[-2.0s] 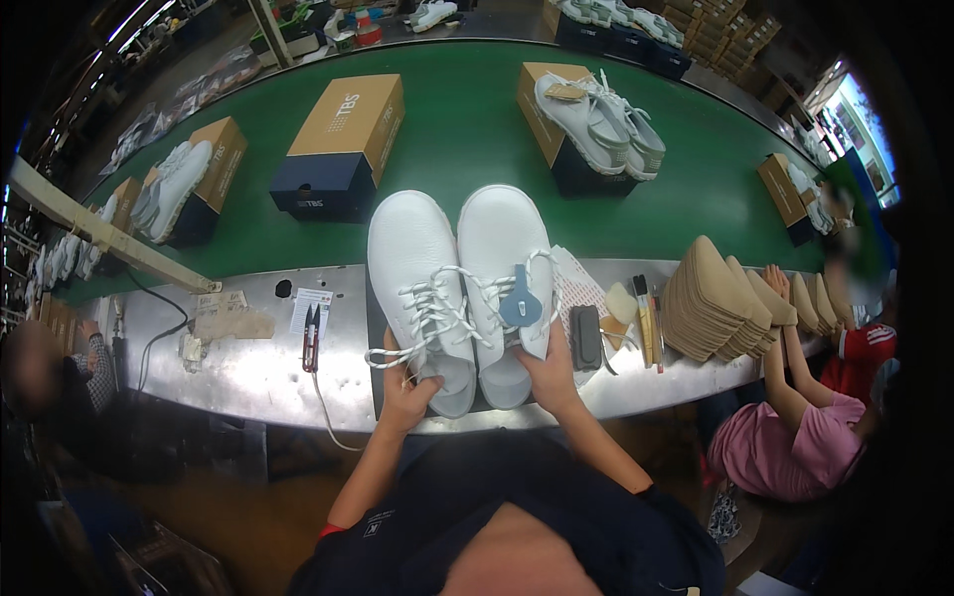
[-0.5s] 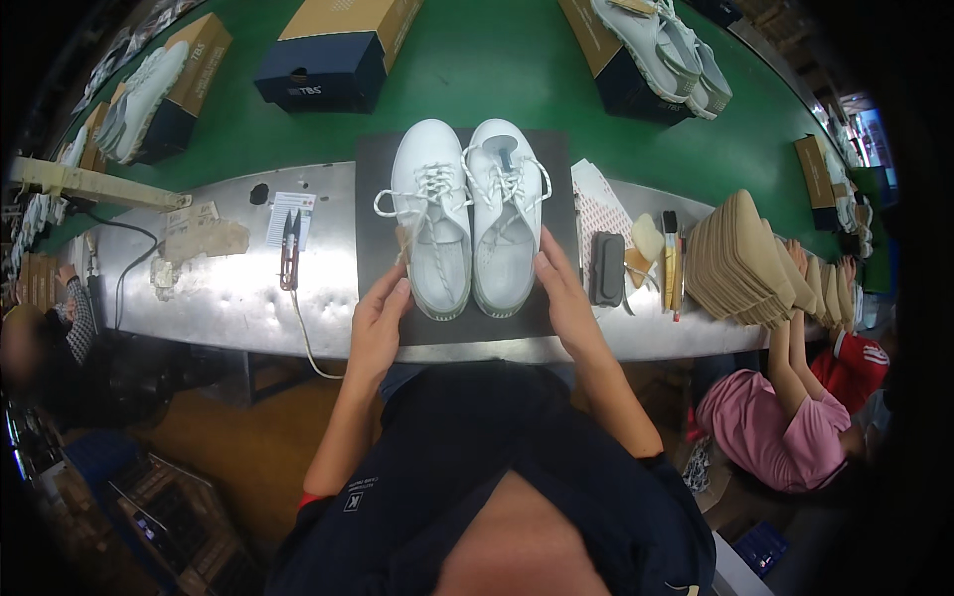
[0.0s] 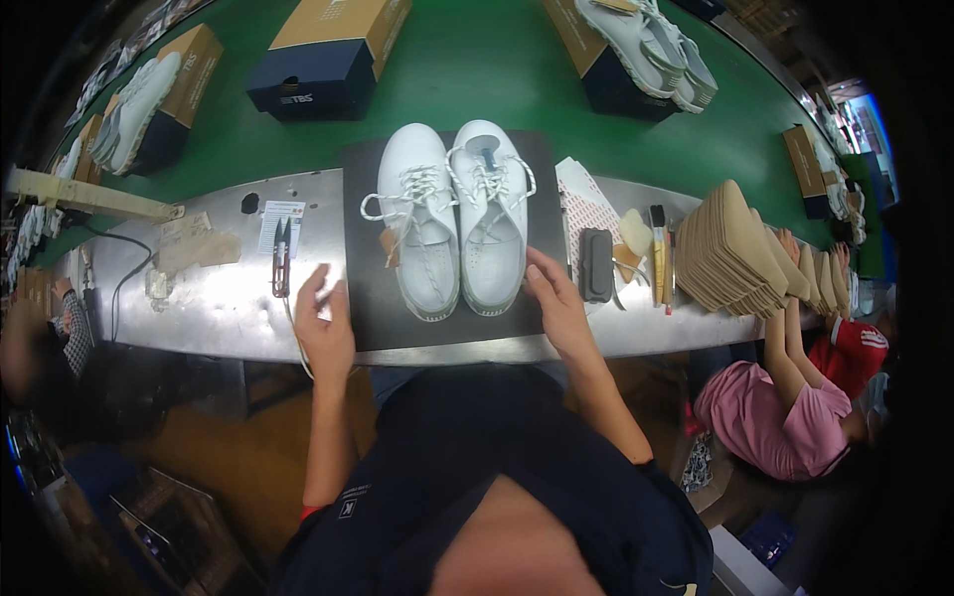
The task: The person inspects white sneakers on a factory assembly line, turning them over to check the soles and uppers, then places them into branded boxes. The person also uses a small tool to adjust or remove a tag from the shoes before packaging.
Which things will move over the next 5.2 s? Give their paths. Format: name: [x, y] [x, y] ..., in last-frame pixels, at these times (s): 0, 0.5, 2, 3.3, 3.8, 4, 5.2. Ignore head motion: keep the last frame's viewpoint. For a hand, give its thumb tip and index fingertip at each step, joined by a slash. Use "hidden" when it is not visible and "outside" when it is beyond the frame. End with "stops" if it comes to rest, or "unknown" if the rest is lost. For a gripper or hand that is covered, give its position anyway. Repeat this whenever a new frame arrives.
thread snips on a cord: [280, 258] [280, 251] [412, 317] [409, 312] [413, 307] [414, 307] [466, 259]
left hand: [338, 287]/[323, 267] [293, 280]/[288, 270] [398, 286]/[396, 282] [392, 287]/[389, 281] [401, 290]/[398, 285] [402, 291]/[398, 285] [466, 311]/[434, 263]
right hand: [530, 267]/[520, 247] [561, 262]/[564, 229] [436, 327]/[425, 361] [430, 322]/[416, 356] [430, 315]/[416, 348] [429, 314]/[417, 345] [480, 281]/[493, 261]

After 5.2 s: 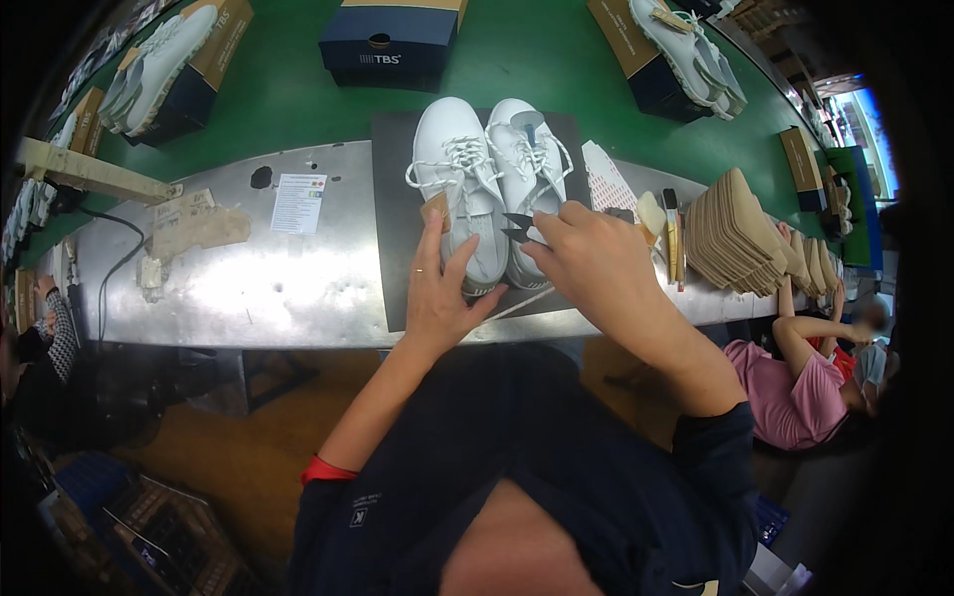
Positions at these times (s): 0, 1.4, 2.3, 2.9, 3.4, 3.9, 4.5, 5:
thread snips on a cord: [525, 228] [518, 217] [598, 217] [569, 245] [558, 240] stops
left hand: [500, 287]/[474, 236] [502, 285]/[477, 238] [494, 292]/[472, 244] [517, 266]/[509, 248] stops
right hand: [531, 252]/[544, 232] [553, 225]/[557, 218] [606, 231]/[586, 228] [566, 272]/[571, 242] [557, 263]/[571, 254] [554, 259]/[567, 253] [553, 257]/[565, 251] [567, 256]/[571, 251]

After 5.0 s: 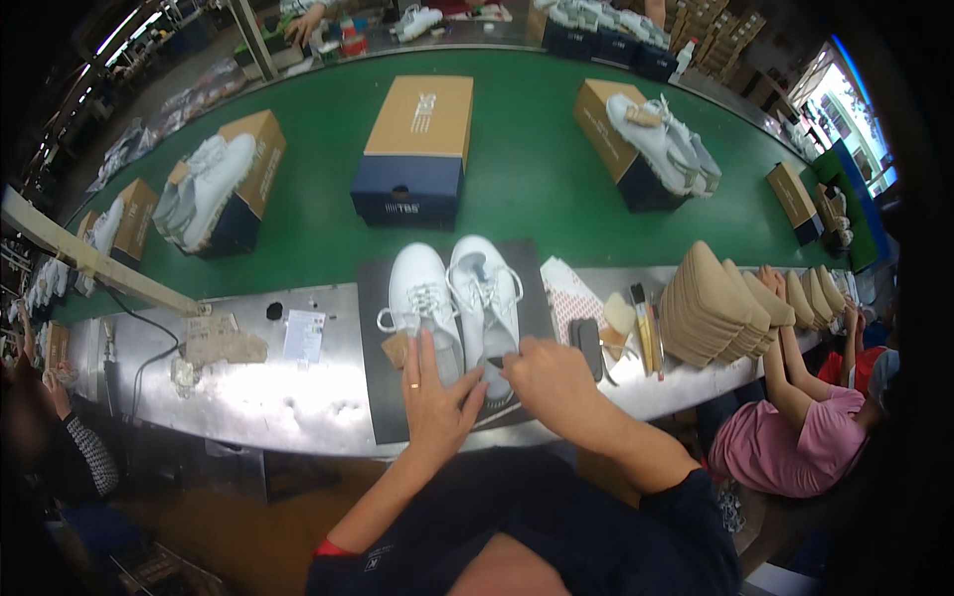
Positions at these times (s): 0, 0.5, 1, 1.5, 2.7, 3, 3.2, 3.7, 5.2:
thread snips on a cord: [498, 362] [458, 403] [246, 394] [319, 365] [314, 378] stops
tan and navy TBS shoe box: [414, 149] [414, 149] [414, 149] [414, 149] [357, 161] [328, 170] [330, 170] [348, 166] [348, 166]
left hand: [482, 387]/[478, 369] [454, 421]/[455, 381] [249, 399]/[262, 392] [325, 379]/[313, 364] [436, 377]/[411, 345] [434, 378]/[410, 346] [432, 377]/[409, 345] [427, 375]/[403, 342] [439, 391]/[398, 330]
right hand: [516, 375]/[521, 371] [475, 409]/[462, 380] [498, 468]/[487, 462] [509, 468]/[482, 459] [372, 195]/[396, 158] [343, 201]/[365, 166] [358, 185]/[380, 152] [514, 331]/[527, 306] [503, 361]/[534, 295]

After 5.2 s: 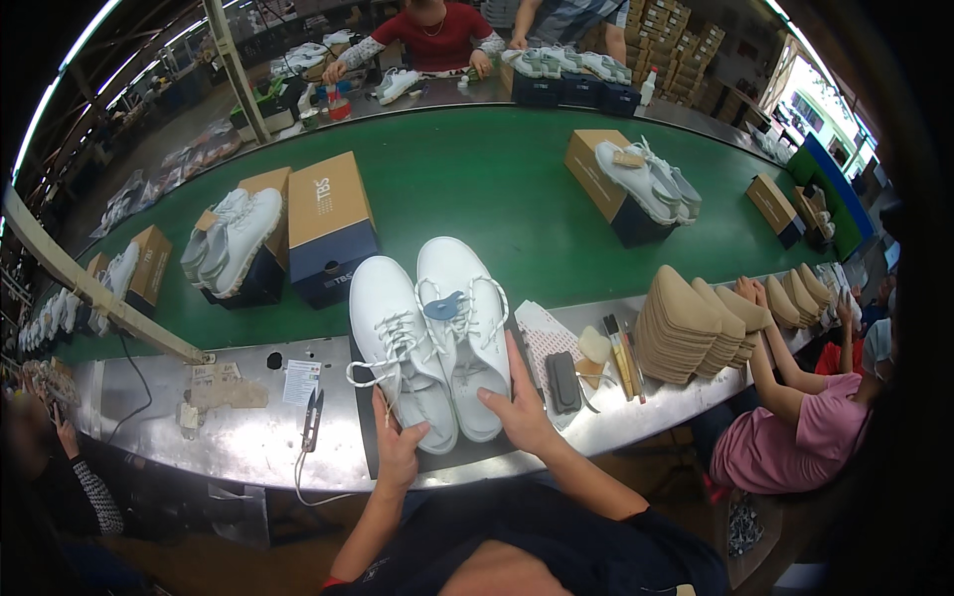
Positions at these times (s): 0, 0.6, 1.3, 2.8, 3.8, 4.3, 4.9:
white sneaker with brown tag: [401, 352] [412, 366] [414, 366] [408, 334] stops
white sneaker with blue tag: [467, 337] [469, 351] [473, 351] [443, 329] [469, 335] [473, 357] [473, 361]
pale crepe rubber pad: [593, 344] [593, 344] [593, 344] [598, 336] [529, 335] [513, 306] [513, 302]
left hand: [425, 425]/[386, 374] [413, 414]/[388, 373] [423, 394]/[398, 358] [445, 362]/[402, 304] [492, 357]/[448, 297] [501, 373]/[468, 311] [509, 394]/[457, 308]
right hand: [481, 395]/[507, 334] [494, 382]/[506, 342] [475, 371]/[502, 334] [588, 352]/[588, 334] [511, 348]/[552, 282] [498, 316]/[517, 253] [497, 309]/[519, 248]

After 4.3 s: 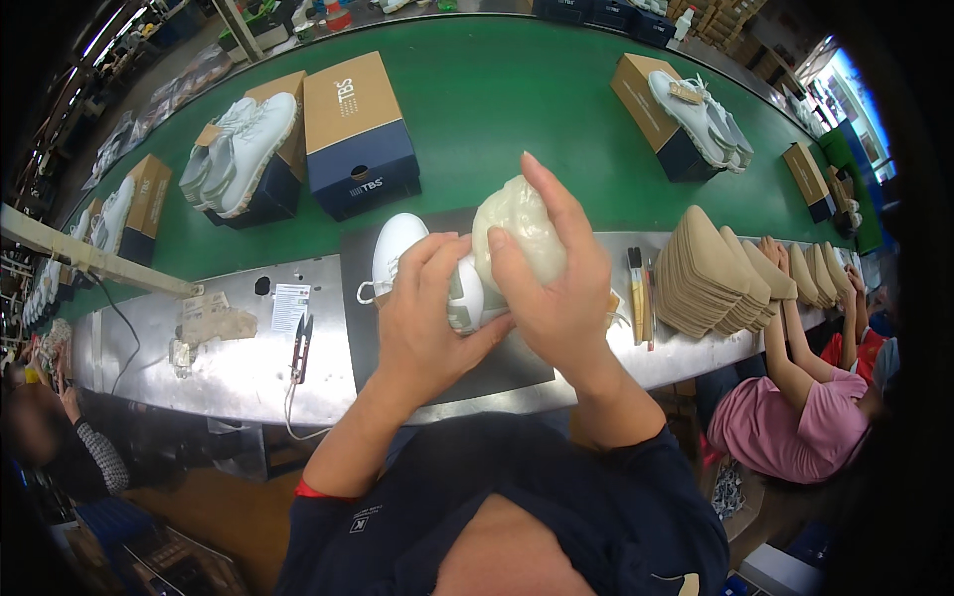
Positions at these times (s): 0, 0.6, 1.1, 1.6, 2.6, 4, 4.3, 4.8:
white sneaker with brown tag: [396, 261] [396, 261] [396, 261] [396, 261] [396, 261] [415, 282] [419, 288] [418, 291]
white sneaker with blue tag: [468, 289] [467, 294] [455, 287] [455, 279] [461, 287] [494, 281] [498, 286] [491, 288]
pale crepe rubber pad: [517, 234] [517, 230] [501, 280] [511, 296] [604, 274] stops
left hand: [500, 308]/[462, 234] [508, 334]/[449, 229] [489, 320]/[437, 223] [483, 309]/[419, 213] [457, 304]/[432, 249] [377, 335]/[401, 290] [397, 329]/[399, 281] [405, 326]/[399, 284]
right hand: [499, 242]/[527, 166] [498, 234]/[530, 159] [487, 284]/[510, 213] [494, 302]/[529, 237] [588, 275]/[612, 252] [502, 309]/[482, 287] stops

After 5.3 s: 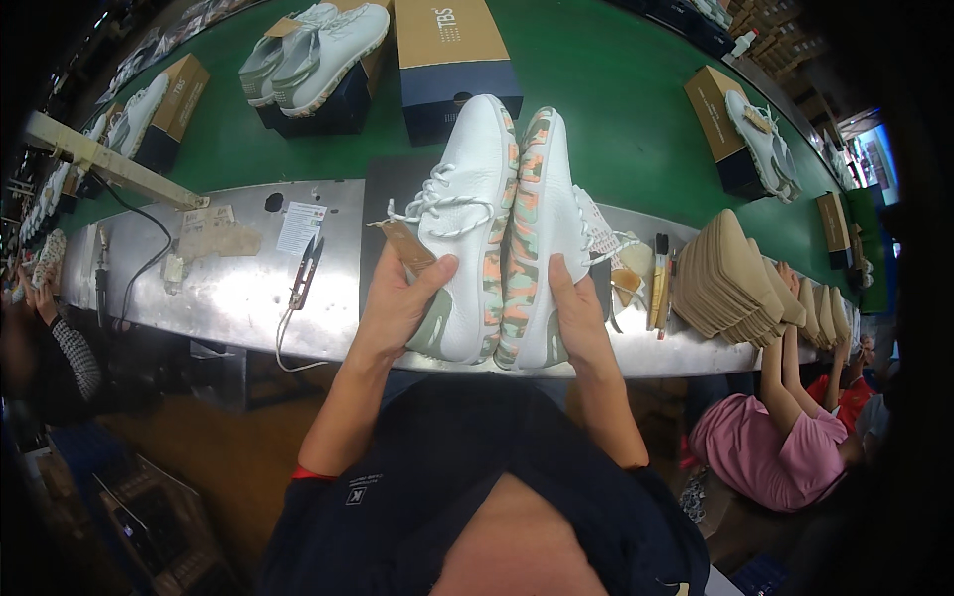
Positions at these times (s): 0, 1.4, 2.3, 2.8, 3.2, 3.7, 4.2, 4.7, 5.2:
white sneaker with brown tag: [465, 231] [449, 270] [445, 288] [440, 295] [429, 297] [415, 280] [393, 246] [387, 230] [380, 233]
white sneaker with blue tag: [543, 241] [527, 269] [522, 279] [514, 281] [510, 291] [508, 277] [505, 249] [474, 229] [464, 232]
left hand: [449, 256]/[439, 220] [487, 291]/[494, 187] [464, 244]/[498, 206] [470, 320]/[495, 231] [476, 337]/[499, 238] [457, 317]/[439, 191] [434, 223]/[386, 183] [408, 194]/[386, 157] [400, 196]/[375, 160]
right hand: [552, 255]/[531, 234] [554, 287]/[524, 205] [545, 304]/[518, 214] [525, 321]/[499, 225] [589, 266]/[597, 189] [477, 326]/[494, 173] [483, 244]/[520, 182] [466, 198]/[485, 172] [457, 202]/[469, 170]

